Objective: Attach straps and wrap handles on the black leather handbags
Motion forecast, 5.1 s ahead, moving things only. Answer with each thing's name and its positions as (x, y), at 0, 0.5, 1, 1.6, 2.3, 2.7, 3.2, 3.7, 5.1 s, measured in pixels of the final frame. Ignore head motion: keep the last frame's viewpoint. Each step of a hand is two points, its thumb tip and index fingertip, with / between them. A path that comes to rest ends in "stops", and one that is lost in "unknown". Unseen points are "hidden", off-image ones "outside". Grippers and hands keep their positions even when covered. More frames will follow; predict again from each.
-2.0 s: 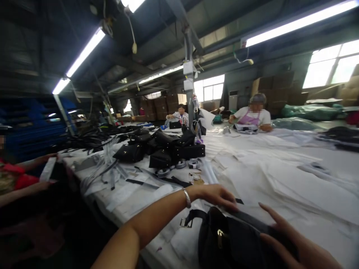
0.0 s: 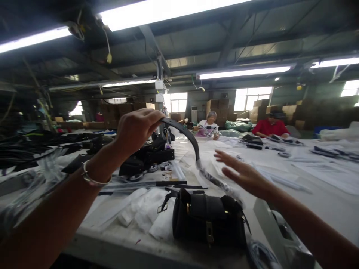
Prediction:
black leather handbag: (209, 220) (209, 220) (209, 220) (209, 220) (192, 217) (192, 213) (199, 218) (212, 221) (215, 219)
black strap with clear plastic sleeve: (197, 155) (205, 165) (203, 176) (202, 183) (196, 186) (197, 184) (204, 182) (209, 174) (232, 184)
left hand: (166, 121)/(166, 119) (170, 149)/(173, 146) (177, 204)/(175, 189) (172, 200)/(173, 191) (161, 190)/(163, 183) (167, 186)/(167, 177) (187, 186)/(187, 177) (199, 186)/(200, 179) (207, 188)/(203, 180)
right hand: (220, 168)/(214, 154) (200, 155)/(201, 168) unknown

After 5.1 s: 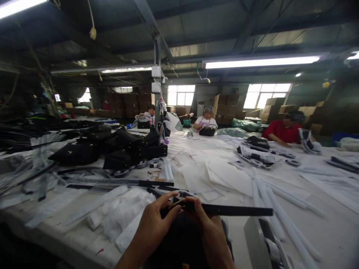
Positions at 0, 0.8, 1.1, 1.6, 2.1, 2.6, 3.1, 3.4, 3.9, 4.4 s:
black leather handbag: (188, 243) (172, 242) (173, 242) (179, 238) (181, 242) (178, 243) (171, 245) (169, 243) (165, 249) (160, 251)
black strap with clear plastic sleeve: (210, 210) (190, 207) (191, 206) (198, 208) (200, 214) (199, 212) (199, 219) (192, 213) (186, 204) (186, 207)
left hand: (180, 206)/(179, 193) (172, 204)/(172, 202) (172, 203)/(172, 202) (174, 205)/(173, 202) (176, 207)/(174, 204) (176, 209)/(175, 207) (172, 209)/(171, 212) (171, 207)/(170, 212) (168, 203)/(166, 206) (164, 210)/(162, 210)
right hand: (195, 200)/(185, 198) (206, 198)/(194, 198) (208, 199)/(197, 198) (207, 205)/(192, 197) (184, 217)/(188, 198) (185, 213)/(186, 200) (178, 217)/(178, 204) (177, 220)/(170, 204) (176, 199)/(175, 195) (177, 202)/(174, 200)

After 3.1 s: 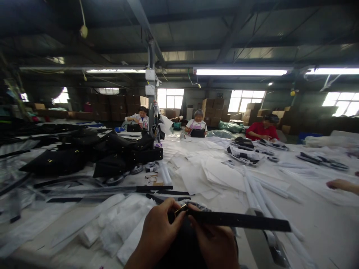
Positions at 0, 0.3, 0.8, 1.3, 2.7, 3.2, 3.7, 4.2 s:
black leather handbag: (188, 247) (187, 243) (186, 248) (185, 250) (190, 253) (188, 263) (187, 265) (188, 266)
black strap with clear plastic sleeve: (210, 217) (202, 212) (197, 203) (197, 206) (191, 192) (182, 201) (188, 215) (183, 216)
left hand: (183, 211)/(182, 214) (181, 209)/(180, 214) (178, 206)/(175, 208) (176, 212)/(173, 213) (171, 214)/(172, 196) (156, 211)/(159, 195) (157, 214)/(159, 198) (161, 217)/(159, 203)
right hand: (190, 217)/(189, 205) (188, 221)/(181, 206) (188, 200)/(184, 196) (189, 202)/(183, 202) (196, 176)/(189, 174) (203, 170)/(202, 178) (187, 206)/(203, 210) (172, 204)/(182, 211)

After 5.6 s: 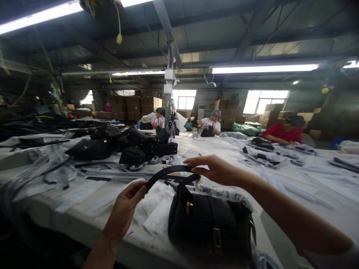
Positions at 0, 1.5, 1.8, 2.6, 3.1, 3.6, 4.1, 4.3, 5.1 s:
black strap with clear plastic sleeve: (185, 176) (188, 181) (186, 182) (206, 188) (200, 190) (197, 191) (195, 196) stops
left hand: (146, 188)/(145, 183) (133, 189)/(130, 185) (136, 186)/(133, 181) (178, 186)/(177, 175) (187, 196)/(186, 188) (187, 195)/(186, 187) (189, 201)/(187, 188) (190, 204)/(188, 191) (194, 208)/(192, 190)
right hand: (192, 171)/(183, 164) (210, 188)/(198, 178) (212, 187)/(204, 182) (195, 172)/(200, 181) (201, 188)/(203, 196) (193, 187)/(196, 194) (195, 194)/(201, 200) (196, 197)/(201, 201) (198, 197)/(201, 202)

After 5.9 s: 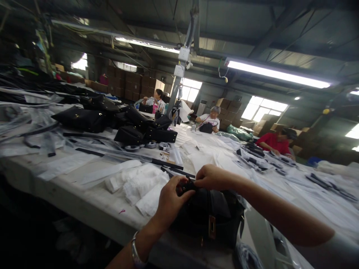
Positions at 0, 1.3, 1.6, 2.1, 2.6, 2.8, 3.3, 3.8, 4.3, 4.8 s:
black strap with clear plastic sleeve: (192, 186) (190, 184) (190, 183) (192, 186) (193, 193) (191, 186) (190, 187) (190, 185) (191, 183) (223, 186)
left hand: (193, 190)/(189, 181) (189, 189)/(192, 180) (188, 186)/(192, 181) (194, 197)/(193, 187) (195, 200)/(197, 191) (196, 197)/(197, 189) (192, 194)/(194, 188) (189, 194)/(187, 180) (190, 191)/(189, 182) (190, 192)/(184, 185)
right hand: (198, 183)/(201, 190) (197, 183)/(202, 191) (196, 182)/(201, 189) (198, 189)/(204, 194) (198, 190)/(200, 196) (196, 189)/(199, 194) (195, 188)/(199, 193) (193, 189)/(187, 182) (194, 189)/(189, 180) (194, 193)/(188, 180)

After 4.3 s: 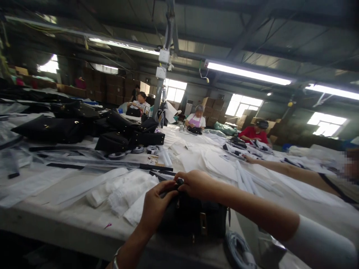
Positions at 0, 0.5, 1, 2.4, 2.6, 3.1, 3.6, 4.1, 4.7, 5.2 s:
black strap with clear plastic sleeve: (178, 185) (208, 183) (205, 181) (164, 190) (162, 188) (188, 171) (215, 173) (227, 168) (229, 172) (223, 169)
left hand: (177, 193)/(176, 184) (177, 194)/(172, 188) (178, 191)/(169, 185) (134, 197)/(130, 195) (120, 203)/(115, 201) (167, 180)/(168, 172) (184, 171)/(191, 173) (197, 176)/(190, 181) (199, 184)/(192, 169) (189, 169)/(191, 172)
right hand: (181, 190)/(176, 182) (181, 194)/(175, 183) (178, 194)/(174, 184) (175, 193)/(176, 187) (178, 191)/(180, 186) (192, 179)/(185, 167) (207, 180)/(197, 186) (217, 172)/(215, 162) (206, 179)/(200, 175) (183, 188)/(177, 183)

